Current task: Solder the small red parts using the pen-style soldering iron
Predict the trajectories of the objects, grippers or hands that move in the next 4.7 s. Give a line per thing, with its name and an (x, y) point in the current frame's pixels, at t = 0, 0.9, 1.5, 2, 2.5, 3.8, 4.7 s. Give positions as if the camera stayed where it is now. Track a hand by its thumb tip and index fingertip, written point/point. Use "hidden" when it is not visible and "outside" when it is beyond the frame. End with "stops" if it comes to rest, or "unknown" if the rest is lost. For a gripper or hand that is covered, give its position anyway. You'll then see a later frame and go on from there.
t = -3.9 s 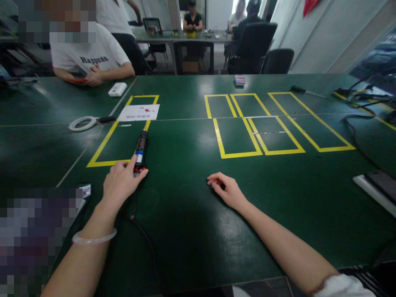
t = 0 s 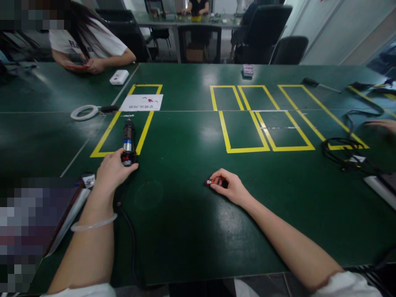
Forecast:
black pen-style electric tool with blue label: hidden (203, 156) (204, 156) (202, 154) (158, 150) (123, 144) (123, 144)
small red part with metal tab: (210, 181) (214, 176) (211, 176) (206, 176) (157, 171) (158, 156) (209, 183)
right hand: (212, 186)/(211, 181) (215, 179)/(215, 176) (217, 180)/(211, 172) (218, 183)/(210, 176) (218, 182)/(211, 178) (217, 182)/(210, 179) (210, 188)/(210, 184)

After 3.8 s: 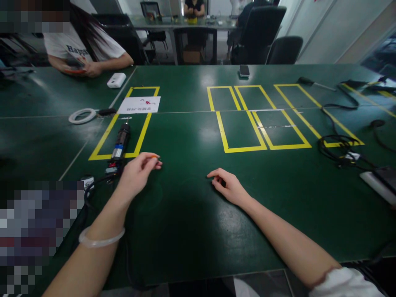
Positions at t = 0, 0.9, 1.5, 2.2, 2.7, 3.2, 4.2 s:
black pen-style electric tool with blue label: (120, 146) (120, 146) (120, 146) (120, 146) (120, 146) (120, 146) (196, 155)
small red part with metal tab: (155, 158) (207, 183) (206, 184) (207, 183) (207, 181) (207, 181) (211, 177)
left hand: (156, 160)/(158, 159) (205, 182)/(205, 185) (207, 187)/(206, 183) (205, 186)/(204, 182) (136, 164)/(119, 151) (127, 167)/(116, 157) (206, 186)/(196, 162)
right hand: (214, 182)/(208, 179) (208, 188)/(208, 184) (208, 188)/(209, 186) (210, 187)/(209, 183) (210, 186)/(209, 182) (210, 185)/(209, 181) (214, 181)/(213, 177)

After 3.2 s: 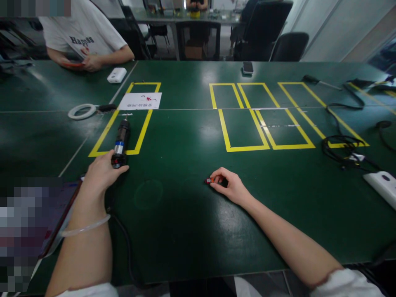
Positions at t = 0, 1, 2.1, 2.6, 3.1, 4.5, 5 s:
black pen-style electric tool with blue label: (121, 143) (199, 154) (207, 154) (168, 147) (118, 141) stops
small red part with metal tab: (209, 180) (214, 176) (212, 177) (169, 167) hidden (199, 178) (207, 187)
left hand: (128, 164)/(117, 153) (207, 185)/(198, 161) (212, 179)/(205, 157) (171, 167)/(162, 151) (125, 158)/(112, 149) (199, 175)/(204, 166) (202, 177)/(207, 179)
right hand: (212, 185)/(211, 181) (216, 180)/(215, 176) (222, 176)/(218, 176) (220, 177)/(217, 176) (220, 177)/(216, 176) (214, 184)/(210, 180) (208, 192)/(207, 187)

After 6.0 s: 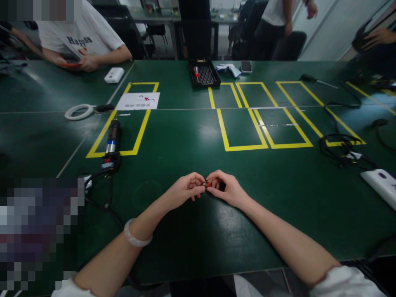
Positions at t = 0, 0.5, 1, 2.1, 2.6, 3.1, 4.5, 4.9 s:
black pen-style electric tool with blue label: (113, 143) (113, 143) (113, 143) hidden (159, 147) (201, 155) (191, 150) (143, 143)
small red part with metal tab: (207, 184) (205, 185) (205, 186) (206, 184) (207, 181) (212, 173) (192, 171) (144, 162)
right hand: (208, 189)/(207, 182) (208, 190)/(207, 184) (209, 190)/(207, 186) (209, 188)/(207, 183) (209, 185)/(208, 181) (216, 177)/(214, 174) (219, 177)/(214, 175) (218, 178)/(213, 177)

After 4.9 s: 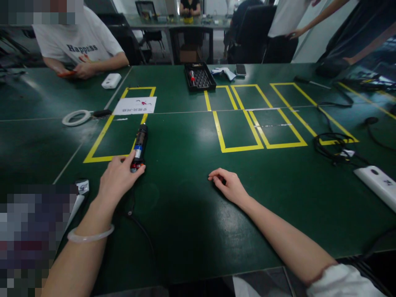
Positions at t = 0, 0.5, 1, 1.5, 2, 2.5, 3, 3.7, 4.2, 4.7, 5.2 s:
black pen-style electric tool with blue label: (140, 147) (113, 143) (113, 143) (112, 146) (112, 146) (112, 146) (112, 146) (112, 144) (117, 146) (158, 150) (198, 158)
small red part with metal tab: (141, 166) (126, 163) (110, 160) (198, 181) (204, 184) (201, 185) (202, 186) (202, 186) (203, 185) (203, 182) (208, 176)
left hand: (145, 166)/(135, 152) (119, 161)/(110, 156) (117, 160)/(109, 160) (197, 180)/(200, 167) (198, 181)/(201, 184) (202, 191)/(200, 185) (202, 191)/(199, 185) (127, 161)/(109, 153) (128, 166)/(115, 153) (170, 174)/(160, 157) (206, 187)/(200, 162)
right hand: (215, 179)/(209, 178) (214, 179)/(208, 179) (214, 179)/(208, 179) (208, 187)/(204, 179) (205, 190)/(203, 184) (204, 188)/(204, 185) (204, 191)/(203, 183) (206, 190)/(203, 185) (205, 189)/(202, 183) (205, 186)/(204, 180) (210, 179)/(210, 178)

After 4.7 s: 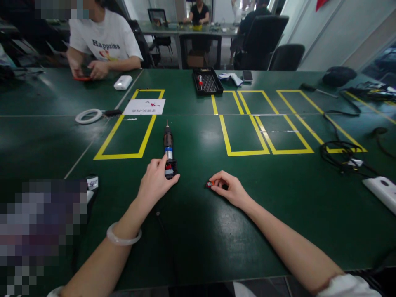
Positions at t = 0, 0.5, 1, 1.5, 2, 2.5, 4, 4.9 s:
black pen-style electric tool with blue label: (168, 150) (208, 160) (209, 160) (208, 157) (166, 149) (125, 144) stops
small red part with metal tab: (210, 184) (215, 178) (213, 180) (212, 178) (163, 169) hidden (210, 187) (208, 185)
left hand: (177, 175)/(168, 157) (212, 189)/(207, 164) (215, 188)/(208, 164) (212, 180)/(207, 160) (167, 169)/(161, 153) (129, 160)/(119, 151) (206, 182)/(208, 188) (208, 189)/(207, 184)
right hand: (212, 187)/(210, 182) (217, 181)/(217, 181) (217, 183)/(214, 183) (221, 179)/(217, 178) (222, 178)/(216, 179) (221, 179)/(215, 180) (210, 192)/(210, 187) (211, 191)/(210, 185)

